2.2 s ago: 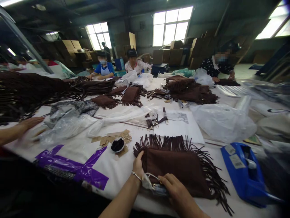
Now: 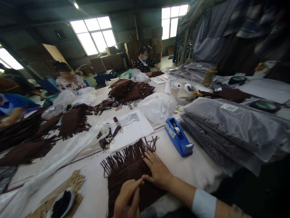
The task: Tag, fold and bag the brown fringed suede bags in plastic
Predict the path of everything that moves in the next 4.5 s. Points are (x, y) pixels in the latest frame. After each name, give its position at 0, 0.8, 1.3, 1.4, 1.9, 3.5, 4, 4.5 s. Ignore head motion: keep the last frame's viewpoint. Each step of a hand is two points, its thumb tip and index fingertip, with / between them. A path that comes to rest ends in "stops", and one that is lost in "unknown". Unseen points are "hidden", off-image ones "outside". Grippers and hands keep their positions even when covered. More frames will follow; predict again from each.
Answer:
brown fringed suede bag: (132, 179) (133, 182) (128, 181) (127, 183) (128, 199) (127, 182) stops
clear plastic packaging bag: (131, 129) (131, 129) (131, 129) (131, 129) (131, 129) (129, 129) (131, 140) (133, 139)
left hand: (137, 192)/(140, 182) (112, 163)/(118, 167) (121, 164)/(128, 158) (124, 185)/(130, 173) (80, 194)/(85, 192) (125, 135)/(126, 138) (132, 147)/(131, 148) (96, 165)/(97, 159)
right hand: (146, 175)/(144, 156) (142, 145)/(140, 153) (134, 158)/(130, 158) (140, 180)/(132, 174) (129, 186)/(122, 176) (132, 145)/(132, 142) unknown

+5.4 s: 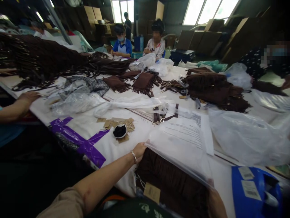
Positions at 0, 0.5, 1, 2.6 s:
brown fringed suede bag: (174, 185) (172, 192) (180, 186) (173, 159)
clear plastic packaging bag: (181, 148) (174, 185) (180, 183) (167, 163)
left hand: (152, 141)/(156, 148) (137, 176)/(139, 186) (144, 165)/(150, 169) (137, 182)/(141, 187)
right hand: (206, 180)/(195, 179) outside unknown

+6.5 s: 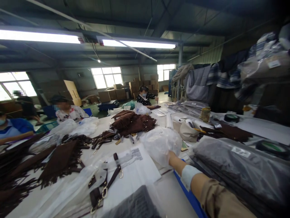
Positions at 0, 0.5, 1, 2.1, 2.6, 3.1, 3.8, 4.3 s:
clear plastic packaging bag: (138, 205) (138, 205) (138, 205) outside outside outside outside outside
small clear plastic pouch: hidden (168, 145) outside hidden hidden outside stops

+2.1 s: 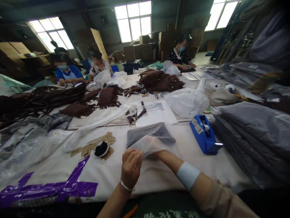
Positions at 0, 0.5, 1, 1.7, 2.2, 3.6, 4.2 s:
brown fringed suede bag: (150, 138) (150, 138) (150, 138) (150, 138) (150, 138) (156, 148) (159, 147)
clear plastic packaging bag: (150, 140) (153, 150) (154, 151) (154, 151) (154, 148) (155, 157) (159, 154)
left hand: (141, 157)/(144, 152) (133, 176)/(142, 165) (129, 177)/(142, 165) (128, 183)/(139, 164) (129, 155)/(129, 155) (127, 153)/(125, 152) (149, 149)/(149, 151)

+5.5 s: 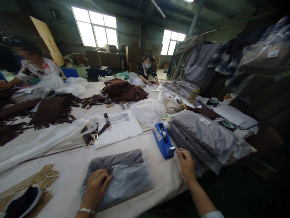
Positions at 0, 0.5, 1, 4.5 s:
brown fringed suede bag: (119, 179) (117, 177) (112, 182) hidden
clear plastic packaging bag: (120, 180) (119, 178) (113, 183) hidden
piece of clear tape: (177, 150) (176, 151) (109, 168) hidden
right hand: (178, 151)/(177, 152) (175, 158)/(181, 150) (121, 177)/(109, 166) unknown

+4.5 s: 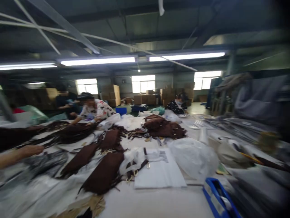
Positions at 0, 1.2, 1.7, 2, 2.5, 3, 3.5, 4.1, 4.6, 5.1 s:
brown fringed suede bag: (105, 173) (106, 173) (107, 167) (125, 177) outside outside outside outside outside outside

